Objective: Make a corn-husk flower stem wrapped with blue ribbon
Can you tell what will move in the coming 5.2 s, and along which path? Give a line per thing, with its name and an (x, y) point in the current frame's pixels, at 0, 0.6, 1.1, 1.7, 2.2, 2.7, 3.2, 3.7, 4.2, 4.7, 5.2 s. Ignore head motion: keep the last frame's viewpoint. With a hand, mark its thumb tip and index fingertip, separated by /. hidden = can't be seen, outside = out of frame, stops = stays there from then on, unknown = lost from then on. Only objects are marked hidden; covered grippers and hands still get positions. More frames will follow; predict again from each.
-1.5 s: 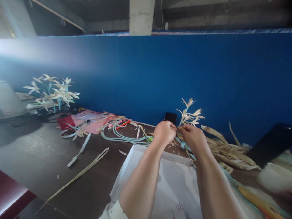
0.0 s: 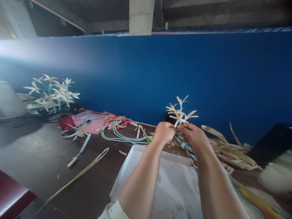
left hand: (181, 129)/(178, 131) (177, 129)/(176, 130) (175, 126)/(176, 127) (177, 128)/(176, 130) (177, 127)/(177, 129) (177, 127)/(177, 129) (180, 129)/(177, 129) (178, 129)/(176, 129) (177, 130)/(176, 130) (176, 132)/(175, 133) (172, 132)/(171, 132)
right hand: (177, 126)/(180, 129) (177, 126)/(178, 127) (177, 126)/(178, 125) (178, 126)/(178, 126) (178, 126)/(178, 127) (178, 125)/(179, 126) (178, 125)/(180, 126) (177, 125)/(179, 127) (176, 126)/(176, 127) (177, 129)/(177, 132) (175, 130)/(175, 134)

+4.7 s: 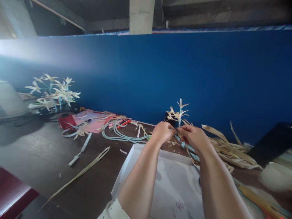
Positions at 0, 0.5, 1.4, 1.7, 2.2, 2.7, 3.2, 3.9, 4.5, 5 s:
corn-husk flower sprig with blue-wrapped stem: (179, 116) (178, 118) (184, 116) (185, 115) (176, 116) (178, 123) (175, 128) (177, 128) (175, 131) (173, 131)
left hand: (176, 131)/(175, 132) (172, 131)/(171, 131) (178, 129)/(178, 129) (178, 128)/(178, 128) (176, 129)/(176, 129) (177, 137)/(177, 137) (177, 142)/(177, 142) (181, 143)/(179, 143) (181, 143)/(179, 146) (177, 140)/(175, 142)
right hand: (177, 128)/(177, 131) (175, 129)/(176, 134) (179, 126)/(179, 129) (179, 125)/(180, 128) (178, 127)/(176, 127) (178, 134)/(176, 135) (180, 141)/(177, 139) (183, 143)/(180, 139) (184, 148)/(180, 140) (187, 144)/(180, 142)

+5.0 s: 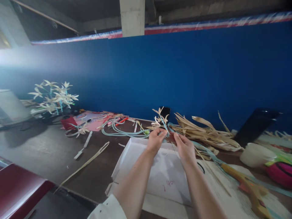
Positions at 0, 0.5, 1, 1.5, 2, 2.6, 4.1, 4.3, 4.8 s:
corn-husk flower sprig with blue-wrapped stem: (163, 123) (164, 123) (164, 123) (165, 123) (167, 122) (165, 120) (174, 129) stops
left hand: (167, 130)/(166, 133) (167, 131)/(167, 133) (167, 131)/(167, 133) (168, 132)/(169, 135) (171, 133)/(170, 134) (170, 131)/(169, 132) (172, 137)/(170, 138) (171, 136)/(169, 138) (170, 135)/(169, 135)
right hand: (175, 133)/(171, 132) (169, 135)/(167, 134) (169, 137)/(167, 135) (169, 135)/(168, 136) (172, 135)/(171, 136) (170, 136)/(170, 134) (173, 135)/(173, 138) (173, 135)/(172, 138) (173, 135)/(172, 136)

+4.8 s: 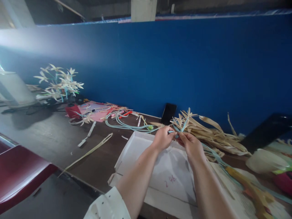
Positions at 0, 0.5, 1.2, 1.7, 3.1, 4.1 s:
corn-husk flower sprig with blue-wrapped stem: (182, 125) (184, 126) (187, 128) (191, 129) (187, 127) (184, 128)
left hand: (177, 132)/(175, 132) (177, 133)/(176, 133) (179, 133)/(177, 133) (180, 134)/(178, 134) (174, 138)/(175, 138) (176, 142)/(176, 143)
right hand: (179, 133)/(177, 134) (179, 133)/(178, 135) (180, 133)/(178, 134) (181, 132)/(180, 136) (178, 133)/(180, 138) (175, 136)/(178, 141)

